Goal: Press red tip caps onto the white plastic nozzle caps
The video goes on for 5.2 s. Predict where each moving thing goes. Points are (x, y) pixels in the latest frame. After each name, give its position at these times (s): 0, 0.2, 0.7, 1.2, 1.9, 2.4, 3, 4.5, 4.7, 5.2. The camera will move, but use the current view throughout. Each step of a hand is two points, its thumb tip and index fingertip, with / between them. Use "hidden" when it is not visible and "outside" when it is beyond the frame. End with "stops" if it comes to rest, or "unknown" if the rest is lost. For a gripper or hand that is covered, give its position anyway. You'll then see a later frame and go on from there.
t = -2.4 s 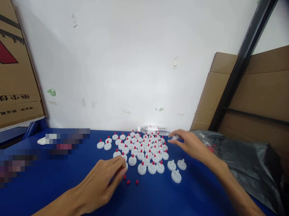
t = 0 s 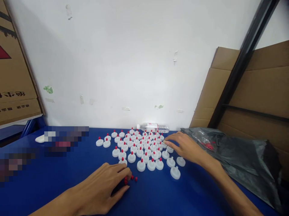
white plastic nozzle cap: hidden hidden (161, 149) (143, 164) (136, 172) (170, 137) (167, 142) hidden hidden hidden
white plastic nozzle cap: hidden hidden hidden hidden (160, 147) (160, 147) (160, 147) hidden (161, 146) (159, 139)
left hand: (126, 183)/(129, 182) (127, 179)/(128, 181) (124, 171)/(125, 177) (132, 176)/(132, 164) (125, 168)/(124, 180) (117, 164)/(114, 171) (118, 169)/(111, 177) (118, 161)/(111, 171) (116, 168)/(115, 172) (117, 160)/(116, 168)
right hand: (165, 143)/(164, 145) (163, 142)/(163, 144) (160, 151)/(159, 150) (145, 167)/(146, 160) (136, 180)/(135, 173) (169, 136)/(170, 135) (169, 137)/(168, 139) (162, 143)/(159, 143) (162, 144)/(158, 147) (161, 140)/(158, 140)

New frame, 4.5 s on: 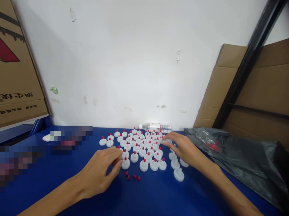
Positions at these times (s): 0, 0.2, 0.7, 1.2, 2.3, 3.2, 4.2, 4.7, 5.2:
white plastic nozzle cap: hidden (164, 146) (162, 139) (140, 174) hidden hidden hidden hidden hidden
white plastic nozzle cap: (163, 165) (163, 165) (163, 165) hidden (165, 154) (139, 173) (167, 164) stops
white plastic nozzle cap: (154, 165) (154, 165) (154, 165) (154, 165) (154, 165) (154, 165) (154, 165) (156, 160) (144, 177)
left hand: (121, 160)/(114, 170) (119, 167)/(119, 171) (120, 160)/(119, 167) (133, 176)/(133, 180) (119, 157)/(114, 166) (132, 171)/(133, 183) (121, 169)/(123, 172) (122, 166)/(125, 170) (137, 181)/(133, 181)
right hand: (164, 143)/(162, 143) (165, 144)/(161, 146) (163, 140)/(161, 140) (135, 186)/(136, 175) (165, 152)/(165, 153) (140, 176)/(139, 171) (163, 162)/(165, 160) (157, 158)/(158, 160) (144, 185)/(138, 182)

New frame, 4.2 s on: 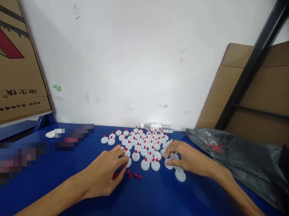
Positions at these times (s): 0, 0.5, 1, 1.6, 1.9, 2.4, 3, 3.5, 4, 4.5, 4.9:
white plastic nozzle cap: (155, 165) (158, 160) (146, 176) (157, 159) (157, 159) (163, 168) (155, 169) (144, 179) (160, 149) hidden hidden
left hand: (122, 168)/(124, 171) (124, 165)/(126, 169) (139, 180)/(135, 180) (124, 160)/(120, 167) (121, 167)/(124, 168) (124, 166)/(127, 170) (128, 170)/(135, 167) (136, 176)/(134, 178) (120, 153)/(114, 165) (119, 166)/(119, 170) (126, 168)/(130, 167)
right hand: (165, 162)/(166, 160) (159, 158)/(160, 159) (145, 184)/(139, 181) (161, 151)/(160, 149) (161, 151)/(159, 148) (158, 161)/(160, 158) (156, 171)/(152, 170) (148, 183)/(141, 179) (159, 156)/(155, 150) (152, 170)/(149, 163) (145, 180)/(146, 174)

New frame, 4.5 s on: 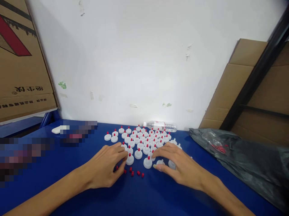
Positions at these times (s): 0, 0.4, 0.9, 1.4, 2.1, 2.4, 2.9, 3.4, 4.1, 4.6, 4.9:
white plastic nozzle cap: (148, 163) (146, 164) (144, 165) stops
white plastic nozzle cap: (160, 164) (157, 169) (143, 179) hidden hidden hidden (161, 166) stops
left hand: (122, 162)/(122, 167) (129, 165)/(134, 164) (135, 173)/(135, 183) (125, 159)/(123, 164) (138, 175)/(139, 173) (132, 164)/(128, 175) (124, 157)/(123, 160) (133, 161)/(134, 159) (120, 154)/(118, 159) (121, 149)/(120, 155) (126, 151)/(127, 153)
right hand: (156, 169)/(152, 161) (148, 178)/(150, 171) (142, 185)/(148, 189) (147, 175)/(143, 166) (143, 183)/(144, 181) (150, 171)/(148, 175) (157, 154)/(151, 152) (149, 164)/(147, 160) (156, 146)/(152, 149) (160, 142)/(165, 151) (154, 148)/(152, 146)

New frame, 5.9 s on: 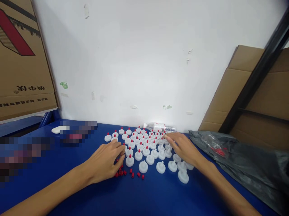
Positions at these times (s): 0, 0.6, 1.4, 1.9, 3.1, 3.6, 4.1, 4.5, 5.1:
left hand: (124, 155)/(121, 159) (129, 157)/(130, 154) (122, 150)/(121, 156) (122, 148)/(122, 154) (121, 145)/(118, 151) (122, 146)/(120, 152) (130, 157)/(129, 157) (130, 153)/(126, 165) (121, 142)/(113, 153)
right hand: (166, 138)/(166, 145) (147, 157)/(146, 150) (167, 131)/(167, 138) (168, 132)/(170, 140) (171, 130)/(168, 133) (164, 136)/(161, 141) (136, 165)/(132, 156) (137, 161)/(134, 162) (160, 136)/(158, 137)

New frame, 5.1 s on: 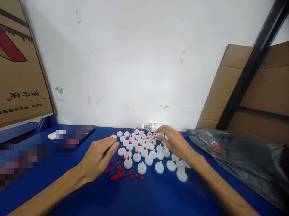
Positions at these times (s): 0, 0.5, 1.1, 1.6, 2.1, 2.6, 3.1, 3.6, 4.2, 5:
left hand: (118, 144)/(110, 156) (120, 152)/(120, 156) (128, 159)/(129, 158) (120, 145)/(113, 159) (116, 153)/(115, 158) (117, 148)/(117, 154) (118, 147)/(118, 153) (128, 165)/(127, 169) (119, 154)/(116, 160) (119, 148)/(118, 155)
right hand: (157, 136)/(155, 137) (158, 138)/(156, 142) (138, 164)/(136, 164) (147, 152)/(140, 153) (155, 140)/(153, 144) (155, 139)/(155, 146) (152, 146)/(148, 147) (129, 173)/(128, 169) (152, 144)/(151, 151) (146, 153)/(140, 156)

